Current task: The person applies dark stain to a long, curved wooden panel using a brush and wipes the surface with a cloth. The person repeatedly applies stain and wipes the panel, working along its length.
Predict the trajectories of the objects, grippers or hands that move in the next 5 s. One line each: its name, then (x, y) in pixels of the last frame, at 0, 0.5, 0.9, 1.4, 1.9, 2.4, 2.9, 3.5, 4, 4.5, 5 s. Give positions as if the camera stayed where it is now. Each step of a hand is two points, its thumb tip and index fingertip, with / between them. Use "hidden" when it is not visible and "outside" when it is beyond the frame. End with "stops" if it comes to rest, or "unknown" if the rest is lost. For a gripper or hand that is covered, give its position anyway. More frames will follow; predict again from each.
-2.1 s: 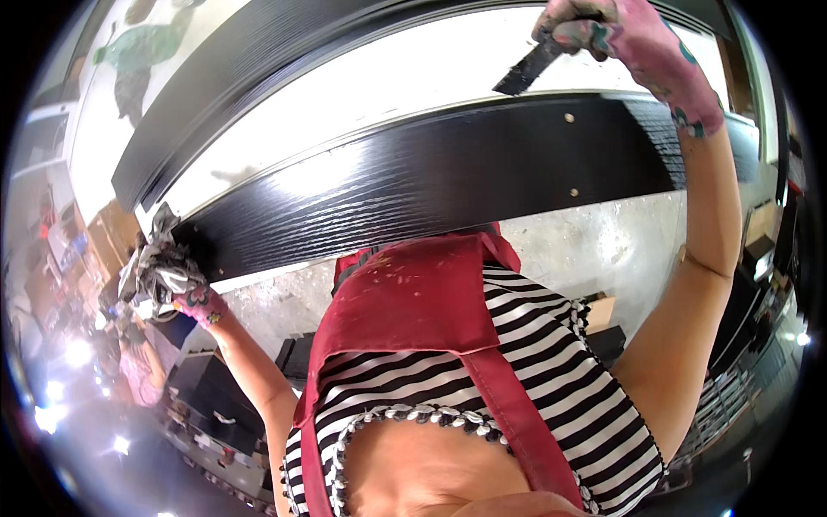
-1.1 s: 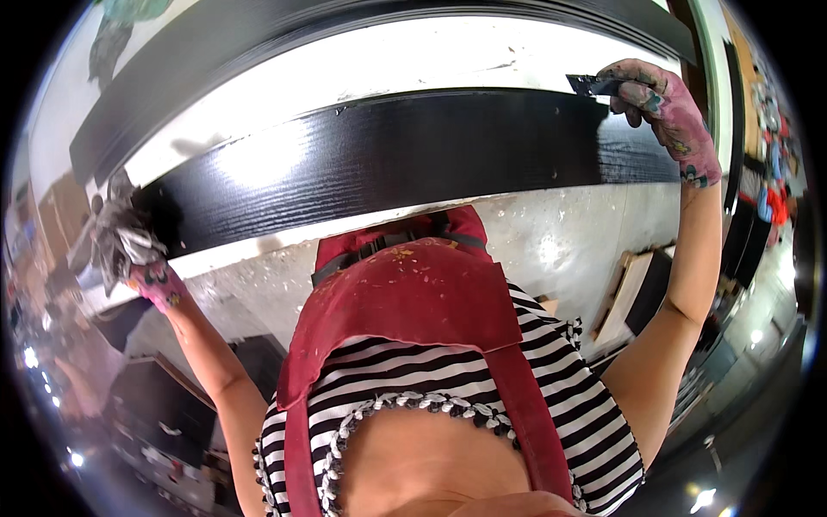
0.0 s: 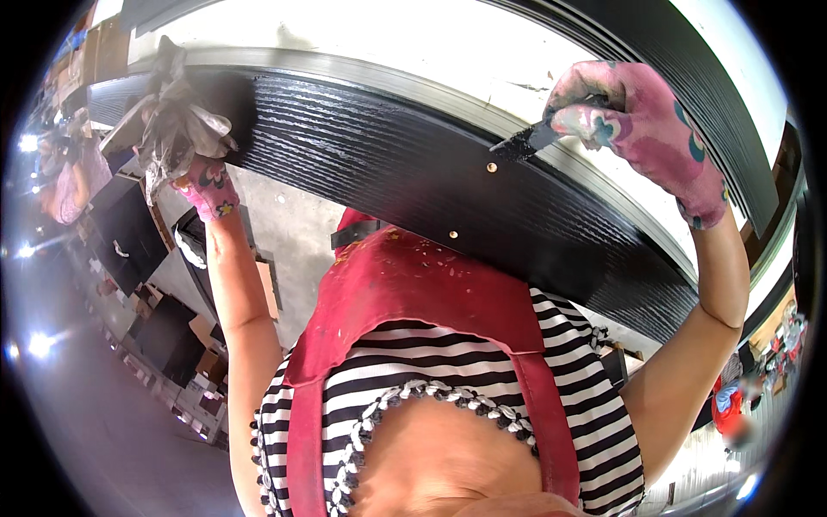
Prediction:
crumpled grey cloth: (174, 123) (175, 121) (179, 118) (175, 118) (171, 112) (176, 114) (194, 113) (209, 121) (206, 128) (207, 128) (282, 92)
narrow black applicator blade: (522, 143) (531, 138) (547, 147) (565, 159) (569, 166) (584, 173) (440, 93) (368, 70) (268, 55) (282, 27) (714, 209)
black-stained grey sponge pad: (125, 129) (126, 129) (128, 124) (128, 125) (123, 124) (129, 120) (136, 118) (141, 116) (142, 117) (145, 118) (259, 29)
long black wooden panel: (407, 162) (416, 164) (416, 161) (415, 156) (403, 154) (402, 145) (381, 132) (373, 130) stops
left hand: (164, 147)/(158, 123) (155, 149)/(157, 114) (157, 144)/(157, 111) (155, 146)/(160, 114) (156, 142)/(159, 113) (168, 136)/(166, 109) (177, 111)/(155, 103) (153, 138)/(163, 93) (161, 128)/(158, 95) (169, 118)/(153, 98) (208, 30)/outside
right hand: (559, 130)/(555, 115) (563, 126)/(564, 111) (573, 128)/(578, 120) (593, 146)/(596, 137) (598, 156)/(603, 149) (616, 165)/(616, 160) (467, 65)/(479, 64) (375, 39)/(396, 41) (284, 23)/(305, 23) (297, 2)/outside (702, 222)/(700, 209)

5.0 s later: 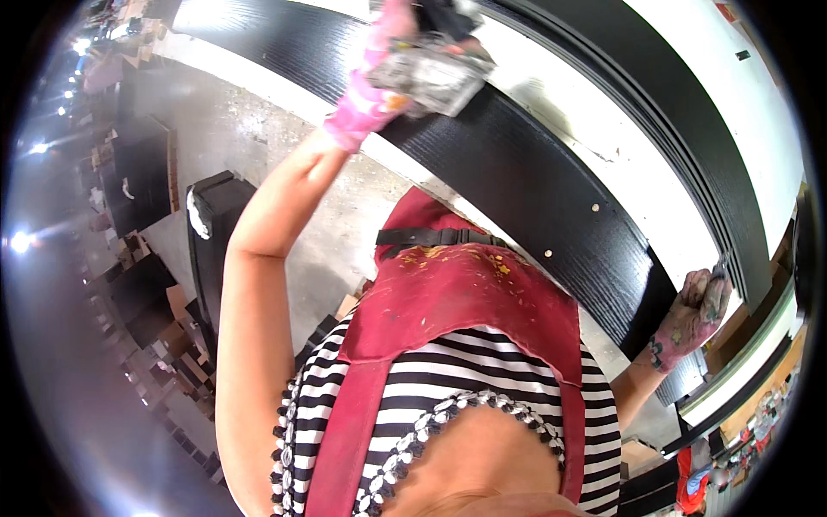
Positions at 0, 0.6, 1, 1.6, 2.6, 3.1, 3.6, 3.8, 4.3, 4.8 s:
crumpled grey cloth: (437, 78) (452, 74) (616, 272) (563, 181) (463, 166) (305, 54) (386, 134) (280, 55) (544, 254) (468, 126)
narrow black applicator blade: (721, 265) (719, 239) (729, 226) (743, 236) (749, 245) (744, 244) (743, 242) (743, 242) (738, 219) (742, 247)
black-stained grey sponge pad: (443, 18) outside (676, 215) (605, 104) (482, 102) (394, 88) (330, 85) (221, 40) (599, 209) (441, 26)
left hand: outside (436, 23)/outside (644, 228)/(683, 181) (575, 135)/(598, 61) (457, 120)/(453, 39) (268, 39)/(238, 19) (359, 99)/(320, 49) (263, 45)/(234, 25) (564, 228)/(616, 151) (457, 85)/outside
right hand: (712, 275)/(711, 265) (718, 263)/(721, 247) (727, 270)/(732, 245) (735, 262)/(736, 254) (741, 267)/(739, 262) (741, 262)/(734, 267) (739, 264)/(738, 257) (739, 266)/(739, 252) (730, 253)/(735, 236) (738, 270)/(735, 261)

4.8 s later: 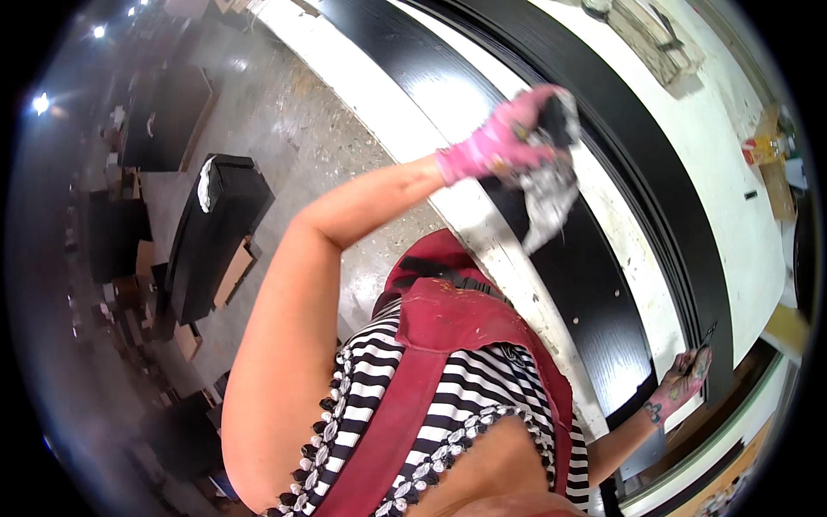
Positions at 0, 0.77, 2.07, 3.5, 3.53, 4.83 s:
crumpled grey cloth: (548, 194) (396, 20) (385, 45) (386, 44) (373, 32) outside
narrow black applicator blade: (709, 335) (723, 315) (632, 235) (613, 211) (613, 212) outside
black-stained grey sponge pad: (558, 119) outside (406, 50) (367, 4) outside outside
left hand: (554, 163)/(565, 99) (386, 8)/outside (397, 64)/(407, 16) (380, 21)/outside (368, 14)/outside outside
right hand: (704, 352)/(702, 347) (711, 334)/(714, 328) (632, 245)/(640, 242) (616, 225)/(622, 219) (617, 225)/(622, 220) outside

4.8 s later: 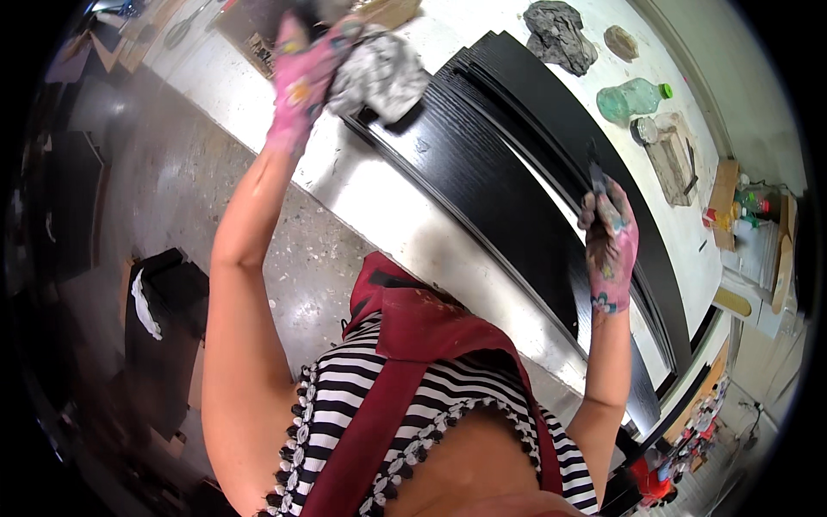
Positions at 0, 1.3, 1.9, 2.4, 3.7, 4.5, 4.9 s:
crumpled grey cloth: (381, 78) (321, 194) (329, 193) (326, 174) (324, 170) (329, 240) (334, 248)
narrow black applicator blade: (596, 172) (401, 87) (404, 73) (407, 61) (394, 79) outside (349, 1)
black-stained grey sponge pad: (317, 13) (347, 109) (351, 97) (341, 87) (347, 85) (338, 173) (333, 174)
left hand: (347, 22)/outside (362, 152)/(343, 77) (362, 135)/(350, 89) (349, 121)/(324, 77) (350, 119)/(329, 71) (343, 217)/(323, 158) (338, 217)/(319, 158)
right hand: (605, 194)/(595, 176) (429, 92)/(430, 62) (440, 91)/(372, 58) (445, 81)/(447, 36) (450, 93)/(428, 68) outside outside

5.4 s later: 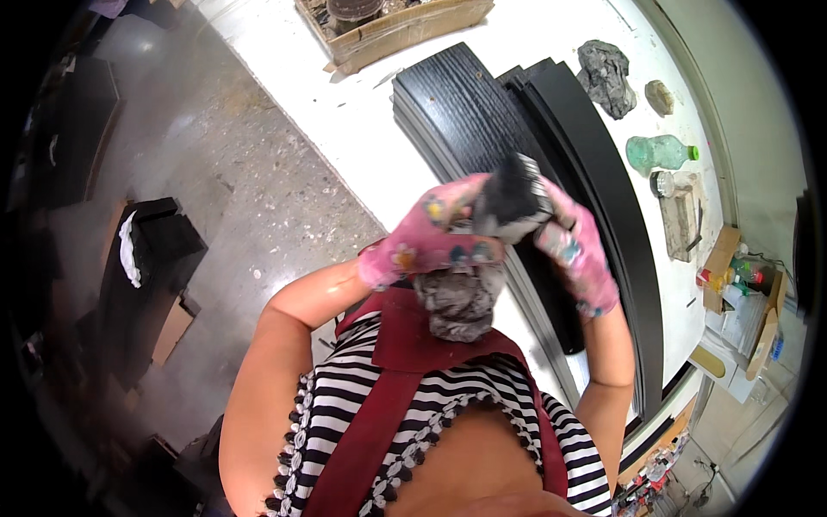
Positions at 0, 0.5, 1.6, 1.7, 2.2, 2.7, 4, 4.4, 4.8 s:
crumpled grey cloth: (459, 297) (475, 329) (539, 228) (538, 229) (476, 155) (475, 156) (495, 97) (455, 35) (536, 228)
black-stained grey sponge pad: (512, 200) (578, 286) (606, 354) (610, 358) (593, 169) (494, 67) (599, 269) (592, 268) (604, 268)
left hand: (497, 242)/(504, 174) (523, 287)/(534, 228) (568, 231)/(588, 213) (562, 223)/(580, 202) (546, 252)/(568, 238) (538, 260)/(559, 246) (496, 69)/(517, 52) (445, 13)/(463, 2) (541, 211)/(570, 194)
right hand: (539, 233)/(523, 172) (584, 317)/(592, 251) (611, 368)/(618, 346) (611, 376)/(620, 347) (594, 194)/(601, 144) (504, 87)/(488, 51) (593, 291)/(611, 262) (583, 284)/(605, 261) (601, 286)/(616, 259)

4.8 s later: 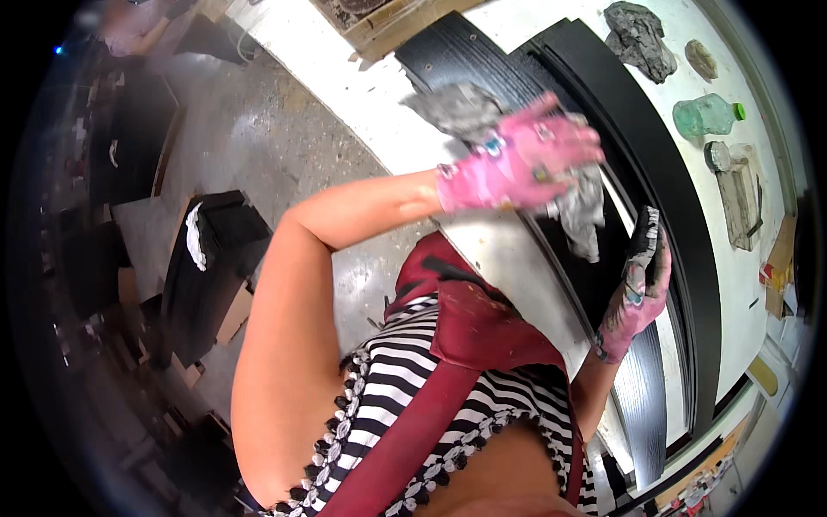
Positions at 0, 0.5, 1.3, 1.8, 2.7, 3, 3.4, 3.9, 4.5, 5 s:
crumpled grey cloth: (556, 187) (452, 43) (624, 355) (636, 422) (641, 424) (645, 417) (656, 413) (676, 381) (673, 294) (653, 208)
black-stained grey sponge pad: (643, 238) (637, 224) (628, 423) (623, 481) (622, 492) (630, 486) (626, 467) (628, 468) (621, 436) (590, 354)
left hand: (561, 169)/(590, 147) (439, 36)/(453, 5) (637, 345)/(662, 349) (644, 416)/(661, 420) (640, 422)/(661, 417) (655, 412)/(673, 407) (665, 411)/(684, 405) (686, 383)/(710, 368) (685, 293)/(709, 266) (653, 190)/(674, 149)
right hand: (638, 258)/(659, 229) (622, 248)/(650, 219) (616, 425)/(635, 424) (625, 477)/(629, 483) (620, 494)/(629, 491) (627, 488)/(632, 491) (619, 462)/(629, 471) (622, 466)/(631, 471) (608, 431)/(626, 435) (572, 360)/(589, 357)

